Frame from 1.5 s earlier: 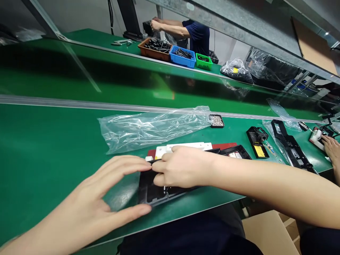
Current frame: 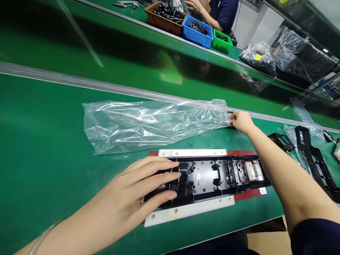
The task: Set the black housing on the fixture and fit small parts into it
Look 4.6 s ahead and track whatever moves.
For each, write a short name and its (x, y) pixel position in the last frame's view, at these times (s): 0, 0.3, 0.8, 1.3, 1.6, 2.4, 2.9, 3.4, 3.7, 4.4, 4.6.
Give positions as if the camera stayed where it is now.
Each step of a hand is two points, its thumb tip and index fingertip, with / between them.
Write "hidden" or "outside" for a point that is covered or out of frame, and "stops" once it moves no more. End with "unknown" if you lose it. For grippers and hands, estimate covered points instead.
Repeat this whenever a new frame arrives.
long black plastic housing: (205, 178) (204, 178) (203, 180) (203, 178) (196, 180) (190, 183) (195, 179) (196, 179) (193, 181) (191, 178) (190, 179)
small silver screw: hidden hidden hidden (236, 112) (203, 168) (193, 170) hidden hidden hidden hidden hidden
small silver screw: hidden hidden hidden hidden hidden hidden hidden hidden (228, 135) (195, 194) (194, 192)
left hand: (172, 196)/(180, 181) (169, 194)/(181, 178) (166, 189)/(179, 174) (166, 190)/(177, 175) (172, 193)/(182, 180) (171, 190)/(181, 180) (170, 190)/(182, 180) (168, 191)/(182, 182) (167, 191)/(180, 182) (173, 192)/(181, 182) (173, 191)/(181, 181)
right hand: (233, 121)/(230, 120) (234, 122)/(231, 120) (231, 120)/(229, 116) (235, 116)/(233, 115) (207, 168)/(204, 172) (196, 166)/(192, 173) (240, 120)/(237, 119) (237, 122)/(234, 121) (226, 133)/(228, 134) (199, 192)/(193, 196) (200, 193)/(191, 194)

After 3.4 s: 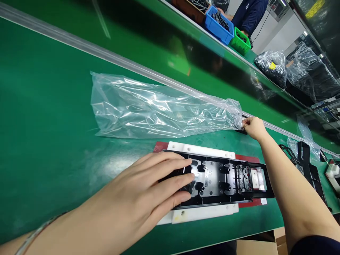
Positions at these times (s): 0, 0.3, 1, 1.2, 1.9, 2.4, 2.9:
long black plastic housing: (212, 181) (210, 183) (206, 179) (204, 180) (203, 179) stops
small silver screw: hidden (242, 139) (206, 196) (204, 194) (201, 191) (208, 191) (204, 191)
right hand: (245, 126)/(241, 125) (240, 136)/(241, 138) (210, 195)/(205, 198) (210, 196)/(202, 196) (212, 189)/(203, 195) (212, 192)/(208, 195) (211, 191)/(204, 195)

